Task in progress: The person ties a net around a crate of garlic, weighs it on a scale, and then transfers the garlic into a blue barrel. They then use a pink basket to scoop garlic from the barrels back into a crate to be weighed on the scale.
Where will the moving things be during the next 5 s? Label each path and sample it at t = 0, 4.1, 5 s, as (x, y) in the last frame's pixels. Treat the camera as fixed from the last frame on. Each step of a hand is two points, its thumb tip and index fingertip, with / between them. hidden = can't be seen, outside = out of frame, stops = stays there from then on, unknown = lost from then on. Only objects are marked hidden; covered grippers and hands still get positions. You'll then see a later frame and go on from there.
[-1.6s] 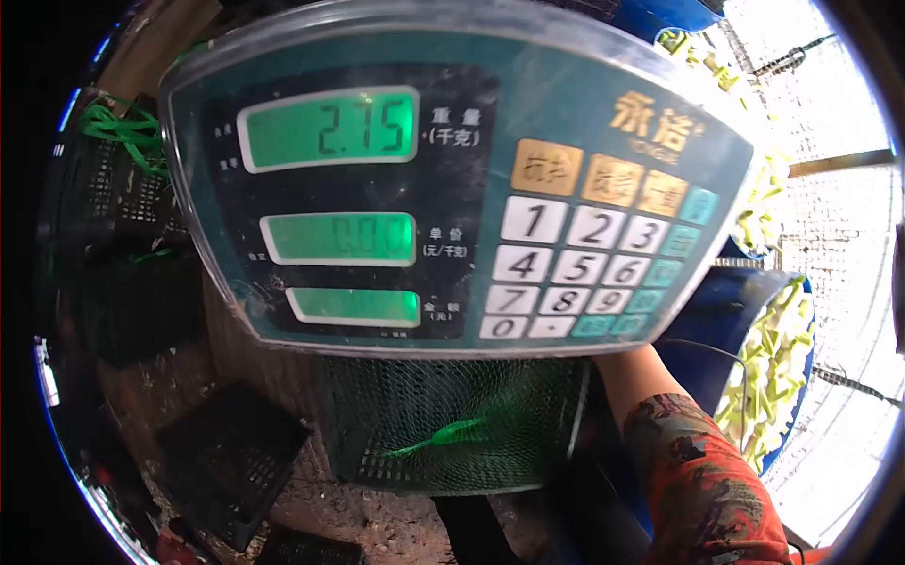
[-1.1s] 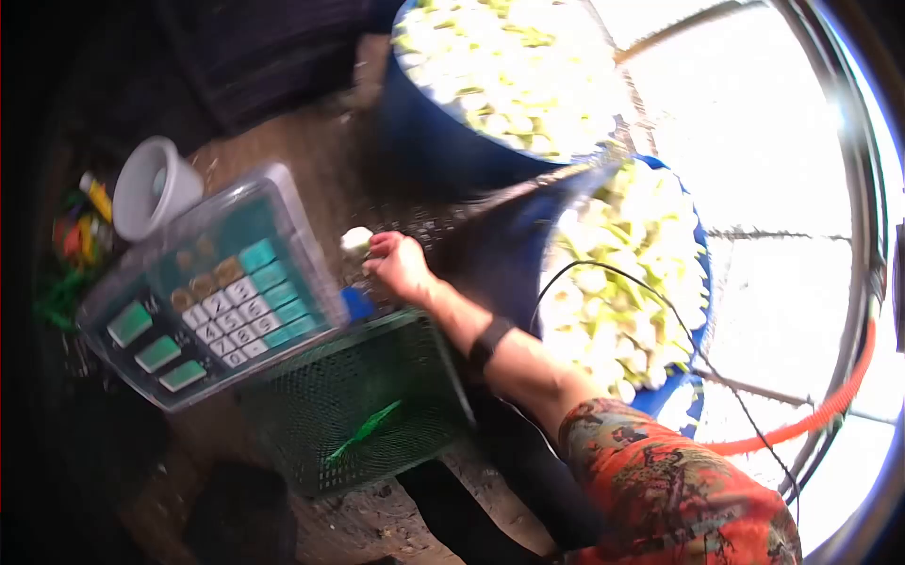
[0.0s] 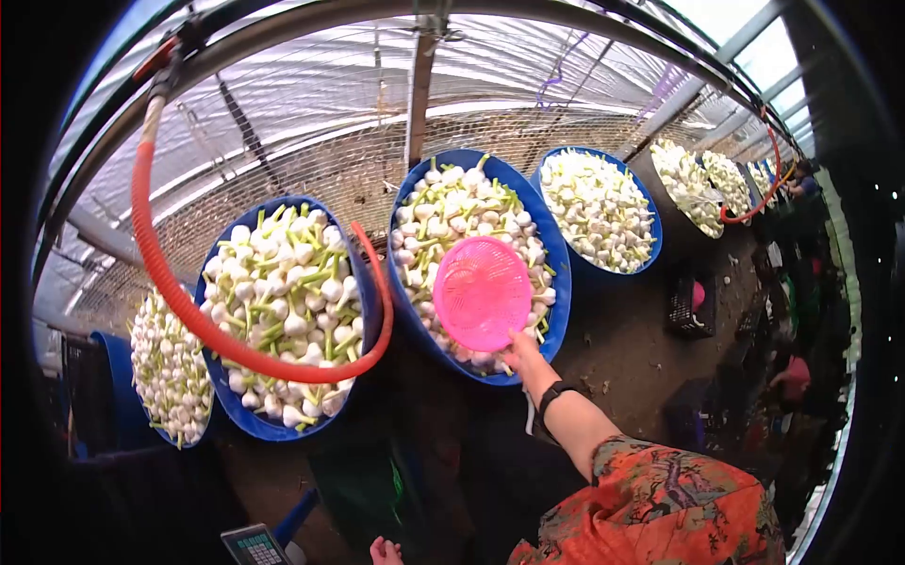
pink plastic basket: (482, 294) (533, 278) (533, 278)
left hand: (391, 543)/(384, 537) (741, 277)/(734, 279) (754, 308)/(748, 311)
right hand: (500, 331)/(508, 328) (765, 116)/(761, 110) (757, 114)/(758, 111)

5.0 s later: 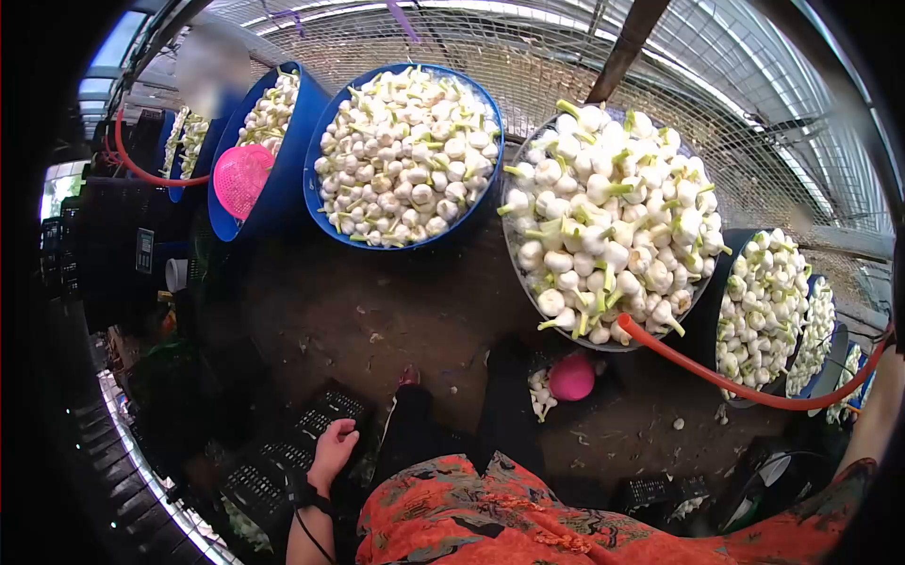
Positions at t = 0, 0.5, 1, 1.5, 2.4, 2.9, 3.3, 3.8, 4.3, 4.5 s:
pink plastic basket: (242, 181) (242, 181) (242, 181) (241, 181) (279, 166) (300, 173) (304, 180) (264, 183) (245, 174) (243, 169)
left hand: (353, 439)/(350, 428) (288, 440)/(286, 435) (203, 345)/(203, 339) (194, 349)/(194, 346) (238, 189)/(255, 190) (231, 183)/(239, 189) (231, 191)/(240, 195) (232, 183)/(244, 190) (221, 174)/(231, 174) (216, 170)/(226, 170)

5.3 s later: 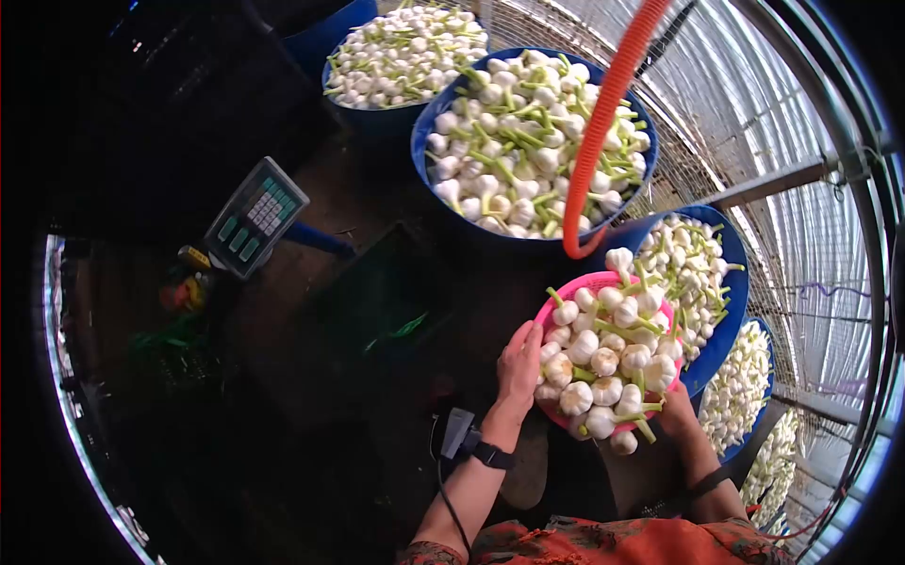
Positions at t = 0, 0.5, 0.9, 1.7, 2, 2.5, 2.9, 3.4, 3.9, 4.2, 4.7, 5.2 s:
pink plastic basket: (608, 353) (408, 368) (381, 361) (703, 370) (702, 366) (677, 339) (668, 327) (643, 336) (644, 338) (643, 341) (677, 342) (694, 337)
white garlic bulb: hidden (346, 382) (316, 386) (429, 380) (433, 374) (640, 321) hidden hidden hidden hidden hidden hidden
left hand: (532, 327)/(531, 323) (320, 339)/(360, 363) (311, 346)/(333, 365) (426, 361)/(418, 364) (433, 356)/(431, 360) (639, 331)/(629, 311) (619, 297)/(588, 296) (594, 319)/(591, 324) (618, 325)/(602, 326) (604, 320)/(594, 324) (638, 310)/(626, 310) (671, 301)/(671, 299)
right hand: (646, 389)/(645, 372) (431, 338)/(433, 345) (393, 323)/(399, 336) (700, 416)/(698, 414) (700, 410)/(700, 403) (687, 373)/(715, 351) (667, 365)/(691, 340) (664, 349)/(673, 331) (665, 352)/(660, 345) (673, 358)/(668, 351) (711, 364)/(704, 353) (725, 365)/(718, 353)

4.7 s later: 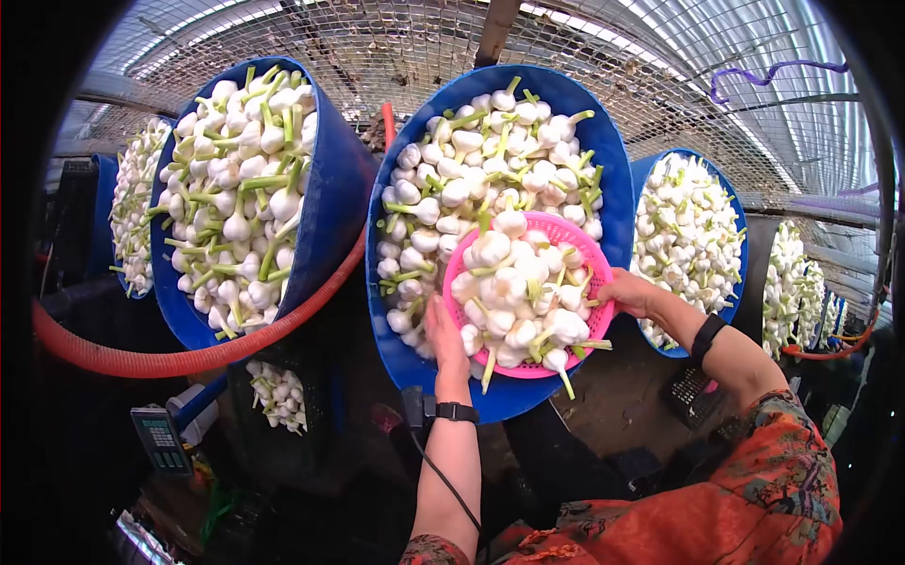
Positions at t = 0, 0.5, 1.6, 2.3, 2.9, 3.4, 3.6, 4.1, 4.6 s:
pink plastic basket: (527, 294) (530, 293) (304, 451) (324, 424) (527, 277) (477, 281) stops
left hand: (434, 300)/(432, 297) (425, 305)/(438, 288) (258, 481)/(280, 463) (256, 417)/(241, 416) (279, 392)/(271, 393) (289, 419)/(276, 413) (304, 436)/(290, 428) (274, 421)/(255, 410) (292, 425)/(276, 418)
right hand: (597, 299)/(581, 282) (607, 309)/(593, 286) (243, 436)/(247, 442) (291, 455)/(269, 417) (537, 376)/(549, 353) (265, 403)/(249, 389) (275, 397)/(262, 390) (288, 402)/(275, 400) (291, 401)/(283, 398)

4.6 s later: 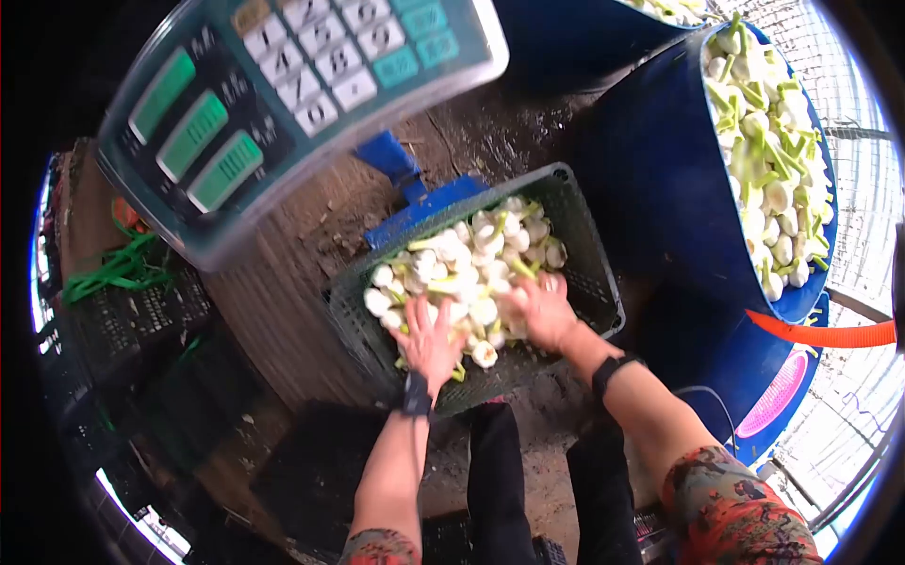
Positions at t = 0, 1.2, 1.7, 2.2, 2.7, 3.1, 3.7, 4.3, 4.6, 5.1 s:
pink plastic basket: (774, 393) (774, 393) (776, 395) (777, 393) (797, 459) (789, 456) (815, 163) (847, 179) (818, 154) (790, 180)
left hand: (462, 338)/(445, 304) (461, 446)/(453, 441) (598, 448)/(596, 432) (559, 419)/(555, 418) (442, 436)/(436, 428) (390, 443)/(378, 437) (834, 162)/(779, 152) (757, 90)/(697, 107) (721, 91)/(658, 98) (719, 133)/(694, 133)
right hand: (521, 318)/(508, 299) (785, 470)/(756, 469) (796, 411)/(779, 402) (798, 371)/(815, 351) (809, 492)/(820, 464) (813, 505)/(829, 459) (854, 238)/(867, 198) (860, 256)/(878, 188) (832, 224)/(847, 162) (802, 246)/(821, 185)

